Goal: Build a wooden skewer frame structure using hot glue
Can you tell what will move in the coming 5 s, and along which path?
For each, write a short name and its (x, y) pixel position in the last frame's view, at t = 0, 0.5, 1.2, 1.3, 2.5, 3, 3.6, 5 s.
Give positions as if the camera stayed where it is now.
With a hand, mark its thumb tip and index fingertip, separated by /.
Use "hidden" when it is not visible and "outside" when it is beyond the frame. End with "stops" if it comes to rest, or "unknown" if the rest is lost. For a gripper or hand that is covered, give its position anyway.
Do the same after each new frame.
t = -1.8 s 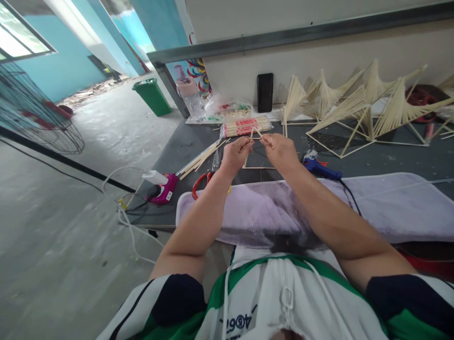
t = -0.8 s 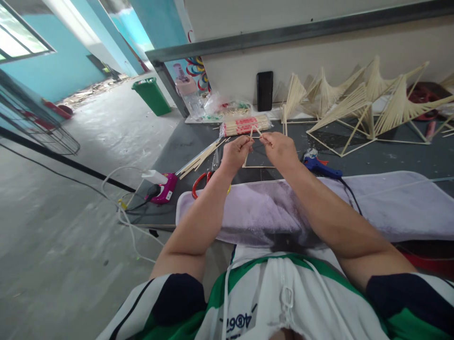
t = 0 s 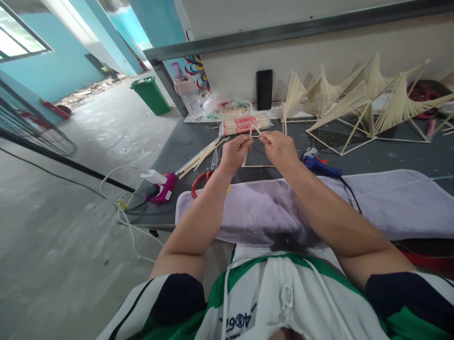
right hand: (262, 139)/(257, 140) (264, 140)/(260, 139) (276, 153)/(273, 156) stops

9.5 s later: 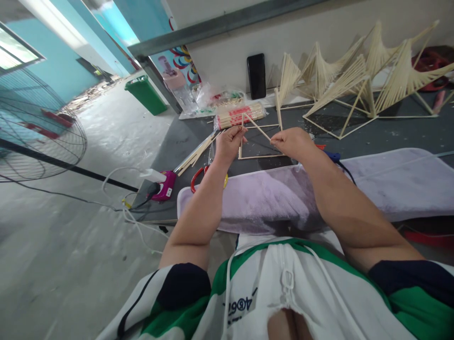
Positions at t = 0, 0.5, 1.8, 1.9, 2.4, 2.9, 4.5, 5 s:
blue hot glue gun: (330, 156) (330, 156) (330, 156) (330, 156) (330, 156) hidden (261, 128) (262, 124)
left hand: (246, 131)/(248, 136) (246, 131)/(248, 136) (244, 132)/(248, 135) (245, 132)/(248, 135) (245, 132)/(249, 130) (251, 117)/(249, 125) (252, 119)/(250, 136) (253, 119)/(250, 137)
right hand: (274, 142)/(270, 142) (274, 142)/(270, 142) (274, 142)/(270, 142) (274, 142)/(270, 142) (273, 142)/(270, 142) (284, 133)/(278, 136) (264, 134)/(273, 136) unknown

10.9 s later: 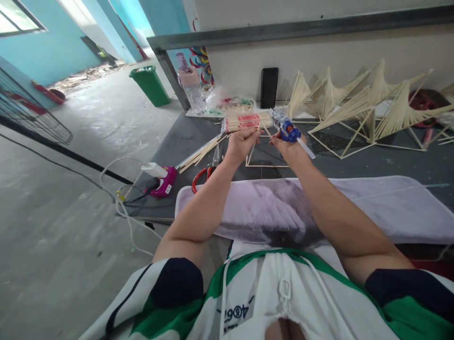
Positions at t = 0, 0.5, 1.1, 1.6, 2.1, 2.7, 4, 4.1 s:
blue hot glue gun: hidden (323, 117) (329, 159) (331, 166) (332, 174) stops
left hand: (259, 133)/(263, 136) (257, 134)/(256, 125) (260, 143)/(258, 134) (259, 143)/(259, 137) (256, 138)/(258, 145) (255, 137)/(257, 146) (259, 138)/(264, 139) (259, 138)/(264, 139)

